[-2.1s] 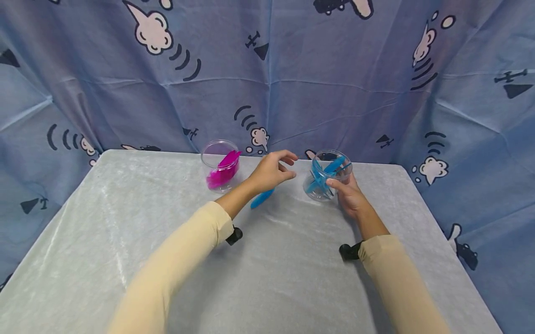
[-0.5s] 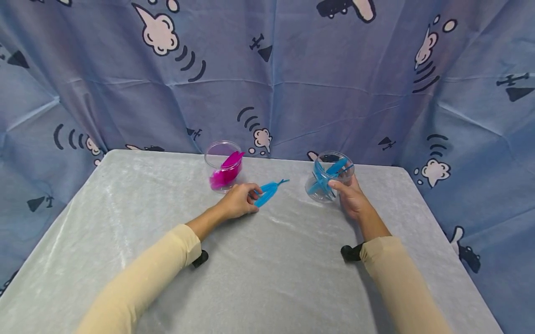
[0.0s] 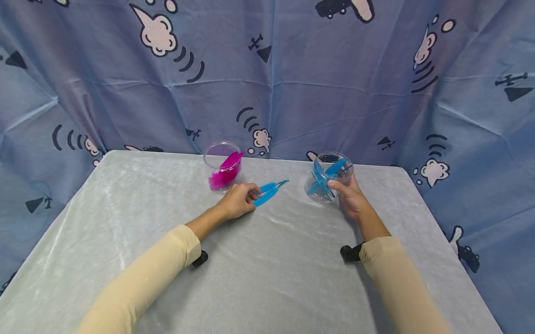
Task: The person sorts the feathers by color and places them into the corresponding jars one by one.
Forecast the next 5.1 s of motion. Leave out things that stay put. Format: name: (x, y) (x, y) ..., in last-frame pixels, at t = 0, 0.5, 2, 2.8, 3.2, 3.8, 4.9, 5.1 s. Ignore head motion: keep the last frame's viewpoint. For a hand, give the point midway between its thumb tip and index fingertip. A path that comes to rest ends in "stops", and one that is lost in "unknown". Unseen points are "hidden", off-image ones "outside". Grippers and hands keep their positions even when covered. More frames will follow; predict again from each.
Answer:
blue feather: (268, 195) (269, 195) (295, 163) (308, 156) (317, 152) (327, 165) (322, 179) (323, 180)
left hand: (267, 200) (267, 200) (290, 152) (307, 136) (316, 132) (330, 147) (330, 157) (316, 158)

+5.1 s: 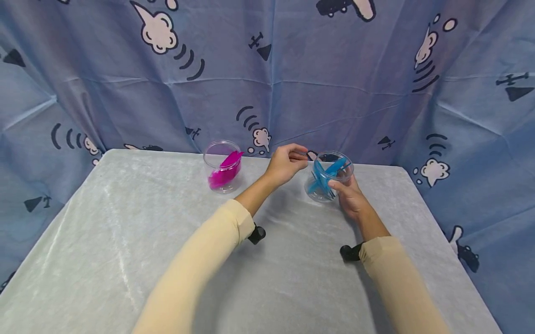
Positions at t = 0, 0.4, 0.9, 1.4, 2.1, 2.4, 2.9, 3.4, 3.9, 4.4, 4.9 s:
blue feather: (268, 188) (268, 188) (268, 188) (266, 188) (285, 175) (287, 161) (306, 144) (320, 150) (327, 163) (332, 169) (330, 173)
left hand: (317, 157) (288, 167) (272, 185) (270, 190) (279, 166) (281, 150) (299, 134) (314, 138) (325, 149) (332, 158) (334, 161)

